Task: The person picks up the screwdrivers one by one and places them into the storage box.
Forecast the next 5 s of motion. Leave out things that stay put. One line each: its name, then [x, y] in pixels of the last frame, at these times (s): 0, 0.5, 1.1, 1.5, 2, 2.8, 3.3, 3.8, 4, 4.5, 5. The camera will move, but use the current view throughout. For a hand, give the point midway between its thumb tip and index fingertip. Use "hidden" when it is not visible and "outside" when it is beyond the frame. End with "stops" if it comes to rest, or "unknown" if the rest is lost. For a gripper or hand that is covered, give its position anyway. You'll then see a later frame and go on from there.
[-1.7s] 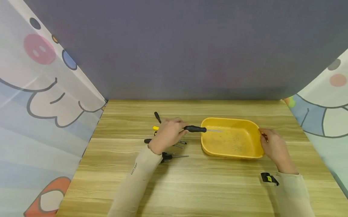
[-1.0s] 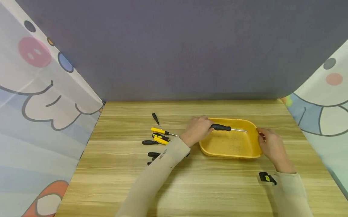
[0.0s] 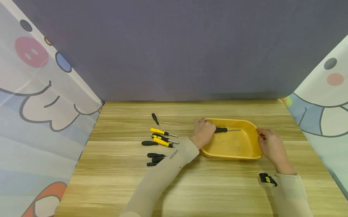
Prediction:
yellow-handled screwdriver: [166, 143] [166, 143] [166, 143] [166, 143] [166, 143] [161, 146] [163, 146] [164, 145] [164, 144] [168, 139] [178, 134]
left hand: [212, 135] [208, 133] [187, 138] [166, 138] [157, 140] [157, 142] [158, 144] [158, 146] [158, 145] [161, 142] [171, 138]

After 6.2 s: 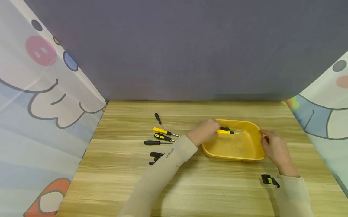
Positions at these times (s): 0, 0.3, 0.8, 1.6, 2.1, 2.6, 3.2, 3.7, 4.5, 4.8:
small black screwdriver: [152, 163] [152, 163] [152, 163] [152, 163] [152, 163] [152, 163] [152, 163] [156, 164] [158, 165] [163, 163]
left hand: [220, 134] [222, 133] [219, 134] [212, 142] [191, 150] [169, 160] [150, 167] [150, 167] [151, 170] [157, 167]

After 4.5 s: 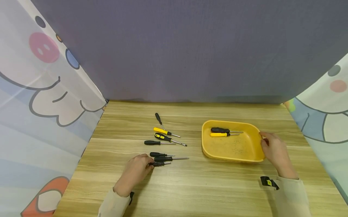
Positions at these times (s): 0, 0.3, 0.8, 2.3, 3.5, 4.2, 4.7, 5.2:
small black screwdriver: [159, 164] [165, 162] [179, 158] [220, 136] [219, 140] stops
left hand: [151, 169] [157, 167] [172, 163] [214, 139] [213, 146] [165, 148] [150, 146] [149, 146]

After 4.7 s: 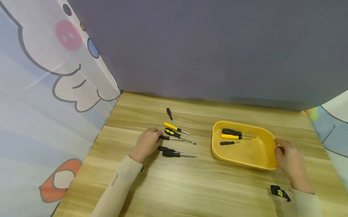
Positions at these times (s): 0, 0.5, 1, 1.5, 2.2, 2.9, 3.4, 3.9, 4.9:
long black-handled screwdriver: [165, 137] [165, 138] [165, 138] [165, 138] [179, 133] [201, 131] [224, 135] [234, 145] [232, 152]
left hand: [160, 140] [158, 140] [158, 142] [158, 141] [173, 137] [194, 135] [216, 138] [228, 147] [229, 153]

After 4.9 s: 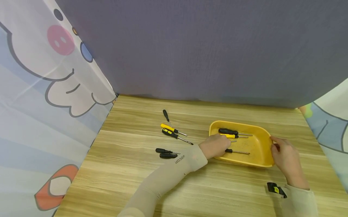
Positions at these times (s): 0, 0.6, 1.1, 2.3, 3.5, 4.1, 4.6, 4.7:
black ribbed-handle screwdriver: [173, 156] [173, 156] hidden [172, 157] [173, 155] [175, 149] [192, 137] [200, 136]
left hand: [226, 152] [215, 154] [190, 158] [166, 160] [167, 159] [167, 153] [186, 142] [193, 140]

